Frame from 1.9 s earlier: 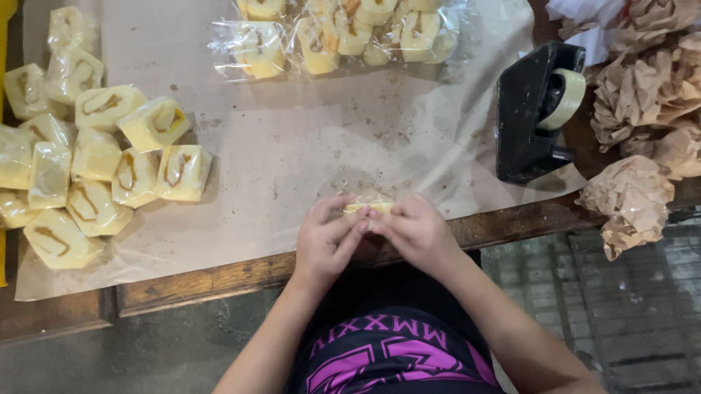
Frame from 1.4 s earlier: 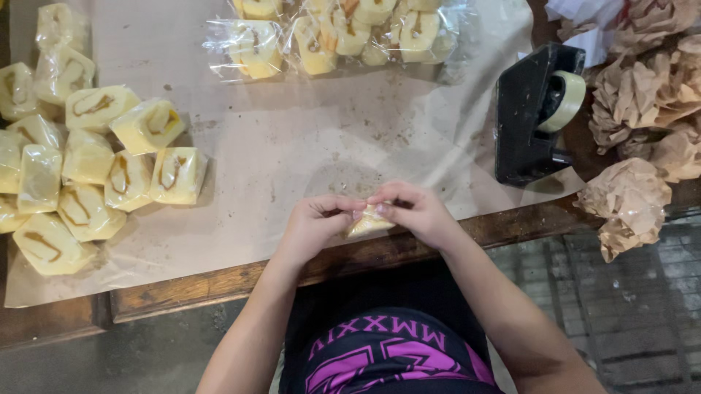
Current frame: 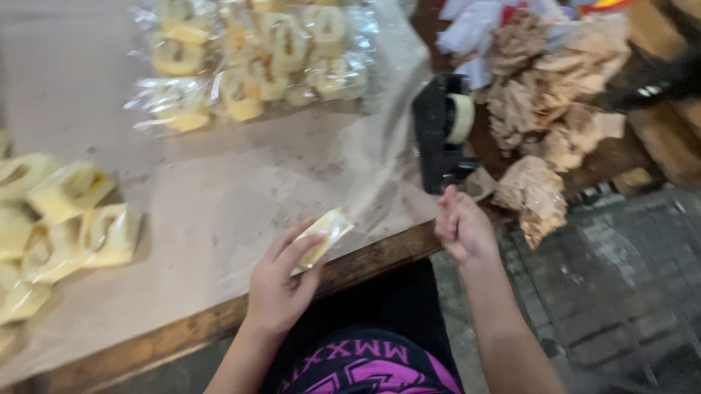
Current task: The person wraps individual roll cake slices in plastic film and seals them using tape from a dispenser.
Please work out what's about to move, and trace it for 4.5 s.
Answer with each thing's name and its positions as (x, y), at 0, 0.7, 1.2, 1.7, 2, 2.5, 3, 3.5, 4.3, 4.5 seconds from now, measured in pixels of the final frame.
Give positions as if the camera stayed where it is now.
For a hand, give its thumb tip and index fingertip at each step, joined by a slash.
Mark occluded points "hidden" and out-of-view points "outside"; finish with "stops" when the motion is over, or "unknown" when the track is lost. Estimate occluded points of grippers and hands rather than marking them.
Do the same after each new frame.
plastic-wrapped roll cake slice: (322, 238) (315, 255) (289, 257) (10, 232) outside stops
plastic-wrapped roll cake slice with yellow spot: (326, 26) (326, 26) (326, 26) (340, 5) (348, 37) (312, 213) (319, 229) (319, 230) (335, 234) (345, 228)
left hand: (318, 261)/(318, 237) (309, 287)/(304, 259) (258, 263)/(267, 242) outside (122, 243)/(101, 230) (330, 237)/(315, 200) (315, 252)/(296, 242) (318, 239)/(312, 217) (325, 264)/(330, 234) (323, 256)/(335, 233)
right hand: (458, 187)/(451, 202) (315, 257)/(321, 207) (281, 274)/(285, 219) (337, 49)/(338, 0) (350, 75)/(345, 9) (339, 251)/(335, 174) (341, 243)/(351, 214) (333, 231)/(330, 216) (418, 193)/(424, 189) (479, 150)/(480, 153)

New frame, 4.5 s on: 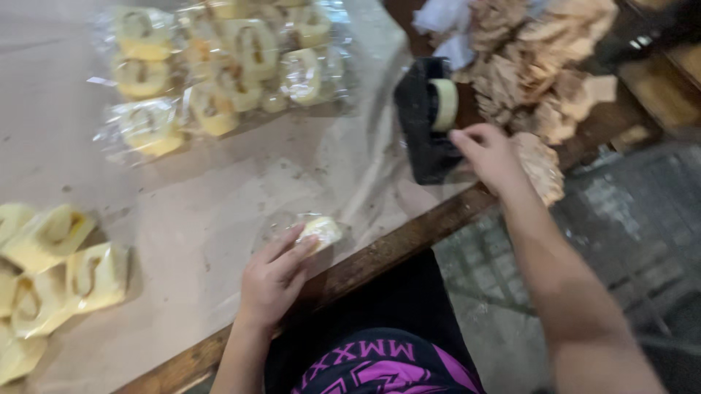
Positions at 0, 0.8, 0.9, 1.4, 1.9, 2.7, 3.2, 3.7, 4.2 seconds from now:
plastic-wrapped roll cake slice with yellow spot: (320, 233) (295, 231) (291, 235) (289, 250) (287, 258) (284, 253) (282, 256) (291, 259) (304, 281)
left hand: (304, 263)/(313, 238) (298, 257)/(298, 240) (299, 258)/(298, 240) (296, 255)/(287, 223) (295, 275)/(278, 248) (292, 277)/(284, 248) (300, 275)/(287, 251) (291, 264)/(284, 240) (298, 278)/(304, 259)
right hand: (453, 131)/(455, 134) (344, 233)/(335, 229) (319, 239)/(309, 223) (297, 239)/(297, 205) (325, 233)/(317, 217) (321, 276)/(312, 241) (315, 272)/(309, 250) (313, 253)/(308, 232) (331, 271)/(319, 261)

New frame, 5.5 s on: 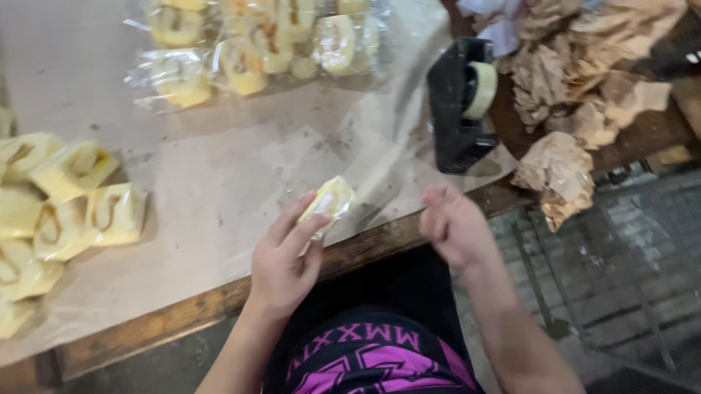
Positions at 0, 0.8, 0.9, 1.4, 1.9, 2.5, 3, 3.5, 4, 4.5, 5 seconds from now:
plastic-wrapped roll cake slice with yellow spot: (326, 208) (240, 278) (216, 283) outside outside stops
plastic-wrapped roll cake slice: (294, 17) (294, 17) (294, 17) (304, 14) (298, 191) (315, 203) (321, 210) (319, 213) (323, 201) stops
left hand: (315, 238)/(324, 216) (301, 272)/(287, 226) (292, 272)/(275, 227) (51, 246)/outside (305, 208)/(286, 177) (311, 226)/(294, 222) (310, 214)/(300, 184) (305, 238)/(314, 213) (306, 230)/(315, 210) (310, 227)/(316, 210) (314, 231)/(317, 200)
right hand: (432, 196)/(430, 196) (298, 252)/(314, 185) (289, 252)/(292, 194) (308, 50)/outside (331, 234)/(325, 153) (334, 226)/(333, 199) (329, 206)/(327, 183) (397, 179)/(399, 168) (492, 128)/(486, 141) (384, 209)/(372, 204) (323, 208)/(332, 173)

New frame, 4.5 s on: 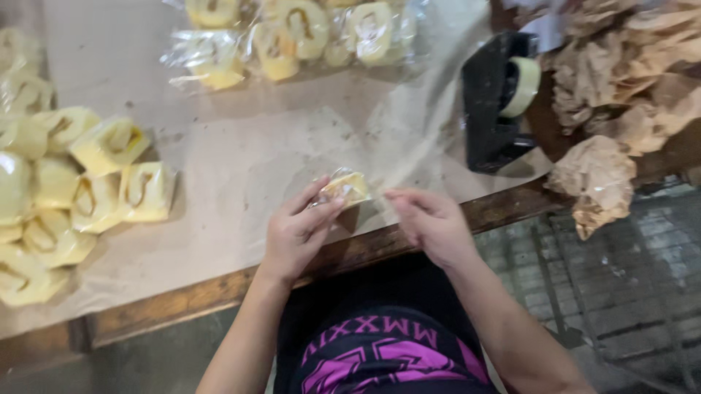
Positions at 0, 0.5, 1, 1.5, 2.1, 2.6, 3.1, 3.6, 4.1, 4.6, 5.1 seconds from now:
plastic-wrapped roll cake slice: (345, 190) (344, 188) (338, 210) (340, 217) (346, 219) (369, 235) (354, 187) (354, 186) (348, 202) (223, 201) (91, 96)
plastic-wrapped roll cake slice: (370, 31) (370, 31) (370, 31) (370, 31) (370, 31) (370, 31) (370, 31) (370, 31) (370, 31) (370, 31) (369, 69)
left hand: (332, 215)/(339, 199) (335, 220)/(341, 188) (344, 234)/(318, 177) (337, 237)/(328, 218) (331, 221)/(331, 198) (353, 240)/(365, 215) (337, 218)/(349, 193) (337, 219)/(350, 200) (340, 224)/(343, 203) (230, 226)/(195, 202) (297, 192)/(274, 155)
right hand: (408, 203)/(396, 197) (346, 197)/(358, 162) (346, 214)/(340, 190) (361, 236)/(358, 211) (357, 217)/(355, 200) (398, 223)/(392, 208) (526, 107)/(524, 120) (479, 186)/(475, 183) (354, 204)/(356, 173) (349, 146)/(351, 120) (357, 109)/(380, 24)

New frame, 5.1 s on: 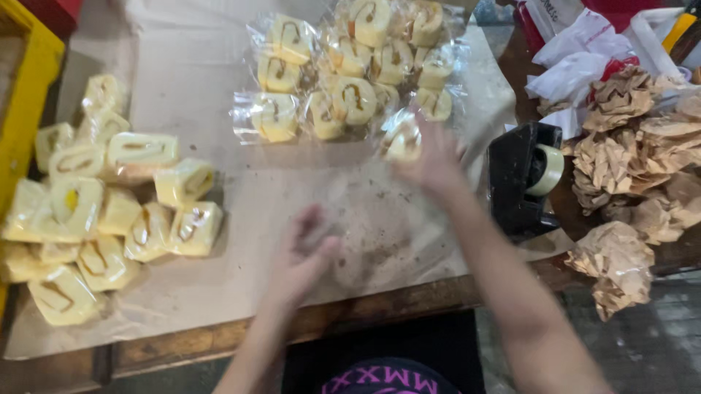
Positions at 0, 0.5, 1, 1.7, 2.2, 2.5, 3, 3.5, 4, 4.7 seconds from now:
plastic-wrapped roll cake slice: (403, 140) (378, 250) (381, 241) (382, 252) (396, 241) (392, 240) (386, 242) (384, 236) (370, 257) (366, 260)
left hand: (331, 241)/(313, 205) (379, 274)/(374, 234) (371, 269)/(376, 254) (364, 248)/(374, 242) (378, 265)/(389, 247) (375, 262)/(383, 245) (374, 266)/(380, 250) (376, 264)/(379, 233) (369, 273)/(355, 238) (362, 279)/(361, 252)
right hand: (388, 171)/(414, 105) (388, 271)/(390, 225) (395, 267)/(394, 249) (390, 267)/(385, 248) (541, 190)/(544, 195) (557, 220)/(542, 221) (412, 257)/(404, 245) (386, 241)/(397, 215) (373, 279)/(364, 231) (382, 283)/(385, 252)

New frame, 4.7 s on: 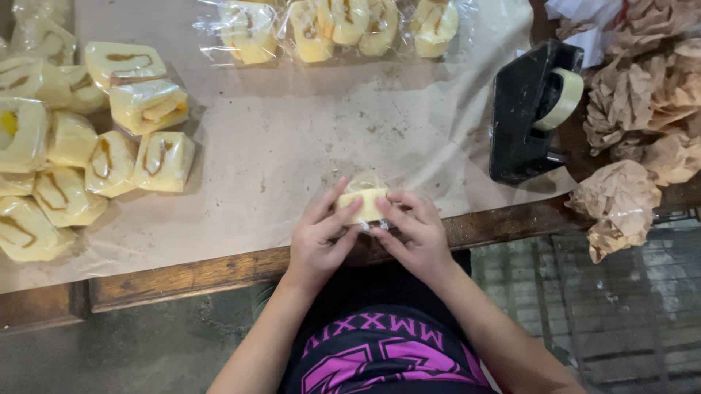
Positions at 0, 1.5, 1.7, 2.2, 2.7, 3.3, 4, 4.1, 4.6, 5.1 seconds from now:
plastic-wrapped roll cake slice: (363, 206) (372, 180) (383, 181) (378, 185) (369, 191) (191, 159) outside outside outside hidden
plastic-wrapped roll cake slice: (344, 17) (344, 17) (344, 17) (344, 17) (344, 17) (344, 17) (365, 162) (382, 183) (389, 185) (385, 199)
left hand: (357, 226)/(357, 197) (358, 207)/(357, 187) (364, 205)/(369, 185) (354, 212)/(364, 194) (353, 219)/(364, 201) (214, 196)/(181, 165) (366, 177)/(352, 140) (373, 202)/(363, 161) (374, 204)/(368, 190) (379, 198)/(382, 169)
right hand: (379, 230)/(384, 197) (572, 141)/(576, 143) (564, 120)/(547, 135) (520, 186)/(515, 189) (379, 197)/(378, 168) (355, 120)/(358, 80) (372, 207)/(380, 119) (395, 224)/(406, 147) (402, 206)/(417, 190) (400, 196)/(404, 173)

